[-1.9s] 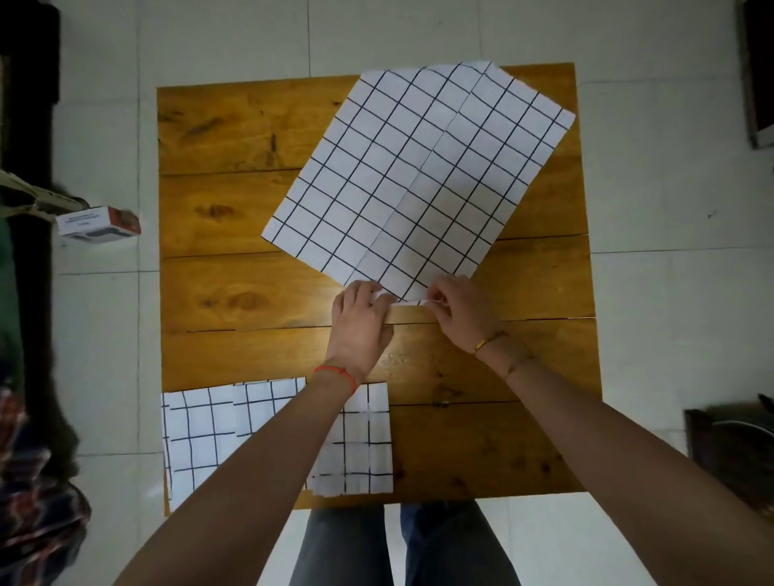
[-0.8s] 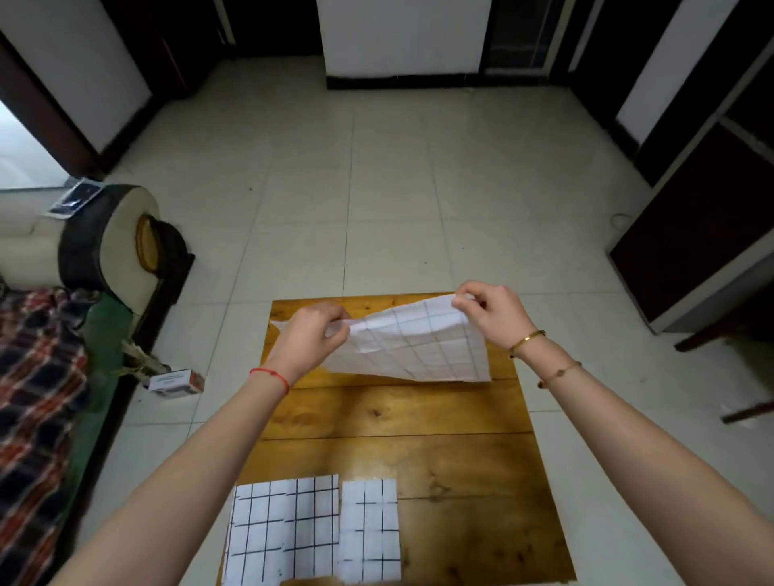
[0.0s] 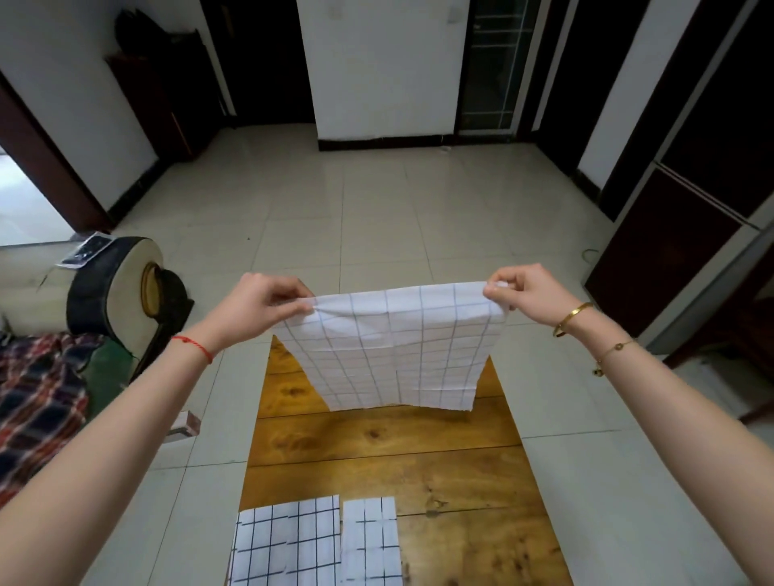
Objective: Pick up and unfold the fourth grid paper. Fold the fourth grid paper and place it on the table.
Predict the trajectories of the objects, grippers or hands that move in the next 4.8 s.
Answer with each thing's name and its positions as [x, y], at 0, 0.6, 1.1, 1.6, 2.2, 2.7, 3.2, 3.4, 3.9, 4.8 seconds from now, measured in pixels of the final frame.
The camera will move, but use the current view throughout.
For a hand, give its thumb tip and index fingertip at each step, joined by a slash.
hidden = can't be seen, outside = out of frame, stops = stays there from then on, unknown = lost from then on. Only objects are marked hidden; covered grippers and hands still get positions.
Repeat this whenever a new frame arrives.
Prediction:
white grid paper with bold black lines: [397, 346] [389, 352] [392, 401] [386, 393] [383, 411] [381, 420] [384, 426] [388, 424] [391, 419] [393, 427]
left hand: [313, 306]/[313, 303] [309, 294]/[313, 292] [322, 313]/[330, 312] [328, 345]/[335, 343] [328, 430]/[343, 427] [342, 436]/[349, 425] [350, 412]/[349, 392] [352, 416]/[349, 395] [357, 416]/[345, 393] [357, 419]/[341, 394]
right hand: [483, 289]/[488, 299] [475, 286]/[480, 301] [453, 306]/[450, 311] [454, 331]/[450, 336] [444, 405]/[436, 405] [434, 425]/[434, 415] [402, 413]/[404, 394] [419, 404]/[424, 386] [358, 413]/[357, 394] [437, 398]/[445, 382]

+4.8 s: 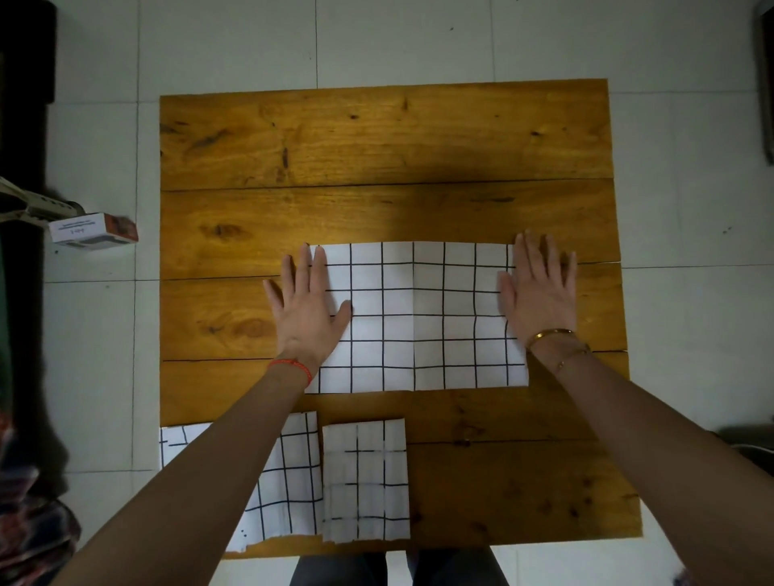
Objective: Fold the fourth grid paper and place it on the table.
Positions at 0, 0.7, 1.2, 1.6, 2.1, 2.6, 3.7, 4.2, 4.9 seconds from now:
white grid paper with bold black lines: [415, 317] [415, 317] [414, 317] [411, 312] [390, 314] [425, 357] [416, 301] [404, 282] [398, 280]
left hand: [349, 299]/[317, 250] [370, 334]/[356, 315] [413, 351]/[402, 318] [433, 341]/[419, 310] [496, 395]/[447, 287] [377, 370]/[391, 374] [317, 235]/[326, 248] [330, 320]/[355, 305] [354, 275]/[344, 231]
right hand: [506, 271]/[524, 237] [495, 298]/[501, 277] [512, 308]/[523, 311] [503, 303]/[511, 304] [483, 311]/[499, 265] [496, 308]/[498, 290] [497, 195]/[493, 199] [484, 311]/[463, 304] [367, 269]/[363, 231]

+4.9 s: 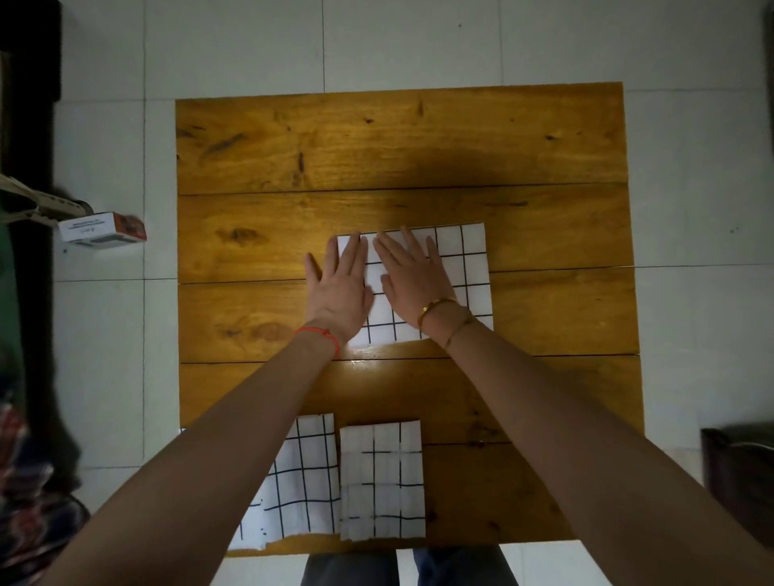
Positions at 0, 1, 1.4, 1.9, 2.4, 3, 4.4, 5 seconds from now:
white grid paper with bold black lines: [414, 285] [410, 293] [405, 312] [396, 310] [417, 319] [442, 396] [417, 353] [425, 349]
left hand: [370, 280]/[361, 236] [382, 306]/[379, 268] [391, 340]/[391, 298] [448, 364]/[413, 319] [411, 377]/[395, 360] [382, 351]/[377, 343] [389, 371]/[386, 322] [391, 428]/[391, 382]
right hand: [384, 274]/[379, 236] [471, 244]/[479, 229] [476, 271]/[477, 268] [462, 283]/[462, 271] [488, 293]/[474, 296] [514, 328]/[523, 342] [445, 357]/[440, 319] [429, 417]/[414, 378]

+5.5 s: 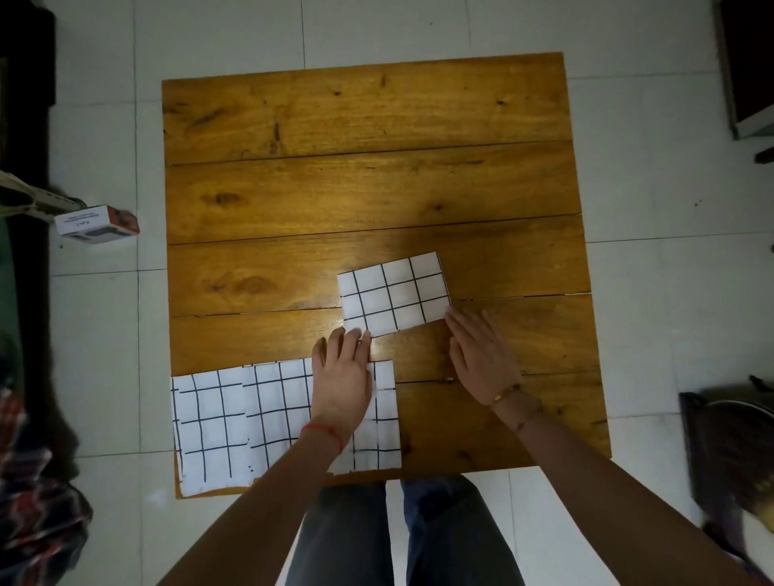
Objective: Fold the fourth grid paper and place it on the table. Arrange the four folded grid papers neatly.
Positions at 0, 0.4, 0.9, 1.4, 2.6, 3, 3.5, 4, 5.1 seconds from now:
white grid paper with bold black lines: [393, 295] [402, 296] [399, 295] [397, 294] [444, 409] [438, 427] [433, 414] [433, 401] [433, 401]
left hand: [365, 371]/[363, 337] [367, 289]/[362, 267] [373, 276]/[370, 256] [370, 276]/[367, 266] [414, 424]/[412, 418] [409, 450]/[407, 454] [409, 446]/[395, 414] [409, 479]/[393, 437] [401, 476]/[393, 437]
right hand: [452, 336]/[448, 313] [443, 319]/[433, 330] [423, 308]/[419, 324] [434, 304]/[430, 307] [475, 398]/[473, 397] [470, 412]/[472, 415] [464, 404]/[469, 400] [458, 470]/[477, 431] [444, 456]/[459, 420]

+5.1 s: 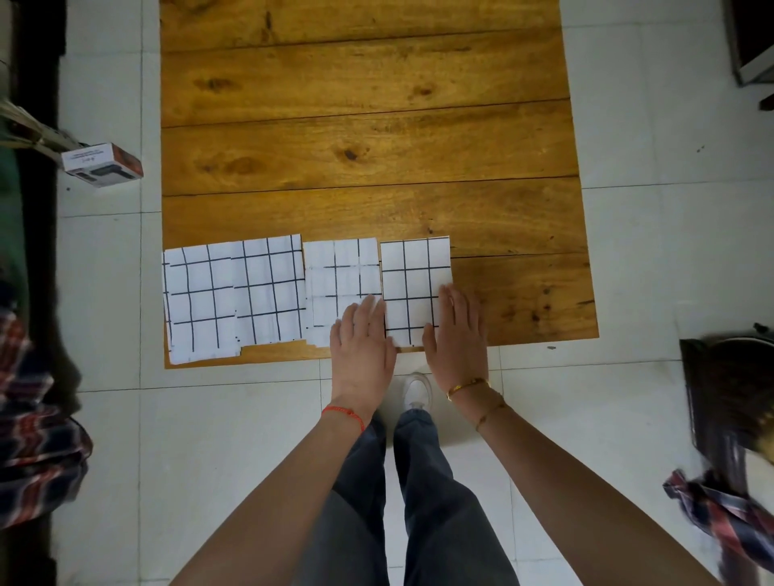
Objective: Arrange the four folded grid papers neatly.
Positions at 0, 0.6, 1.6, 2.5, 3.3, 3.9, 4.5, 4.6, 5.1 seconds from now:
white grid paper with bold black lines: [417, 291] [417, 291] [417, 291] [417, 291] [417, 291] [413, 295] [407, 291] [401, 278] [284, 195]
folded white grid paper with faded lines: [341, 285] [344, 290] [288, 209] [230, 187] [197, 193] stops
left hand: [386, 337]/[379, 303] [315, 322]/[303, 320] [252, 230]/[243, 230] [174, 213]/[165, 207] [166, 231]/[165, 219] [324, 311]/[334, 305] [376, 311]/[373, 309] [367, 297]/[364, 295] [243, 224]/[242, 201]
right hand: [429, 323]/[445, 290] [382, 299]/[386, 296] [310, 217]/[316, 219] [243, 190]/[254, 193] [294, 207]/[297, 213] [441, 297]/[450, 297] [433, 309]/[435, 311] [426, 296]/[429, 297] [310, 198]/[317, 196]

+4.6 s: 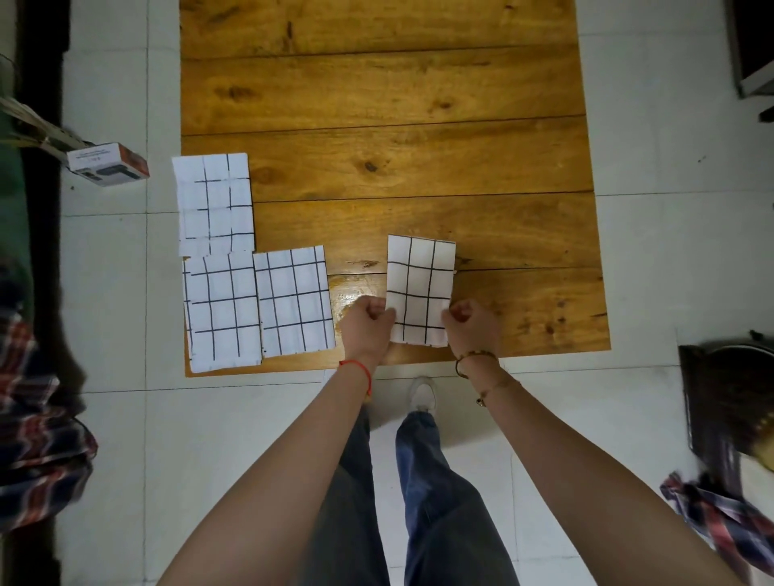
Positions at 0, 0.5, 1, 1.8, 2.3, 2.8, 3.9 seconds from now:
white grid paper with bold black lines: [420, 290] [305, 208] [282, 194] stops
left hand: [388, 310]/[385, 307] [267, 236]/[266, 214] [237, 225]/[236, 205] [199, 246]/[176, 214] [211, 322]/[174, 291] [222, 329]/[181, 295] [206, 297]/[175, 268]
right hand: [445, 310]/[448, 310] [333, 212]/[340, 210] [317, 212]/[319, 205] [308, 227]/[322, 190] [298, 300]/[330, 266] [291, 310]/[325, 272] [312, 267]/[330, 241]

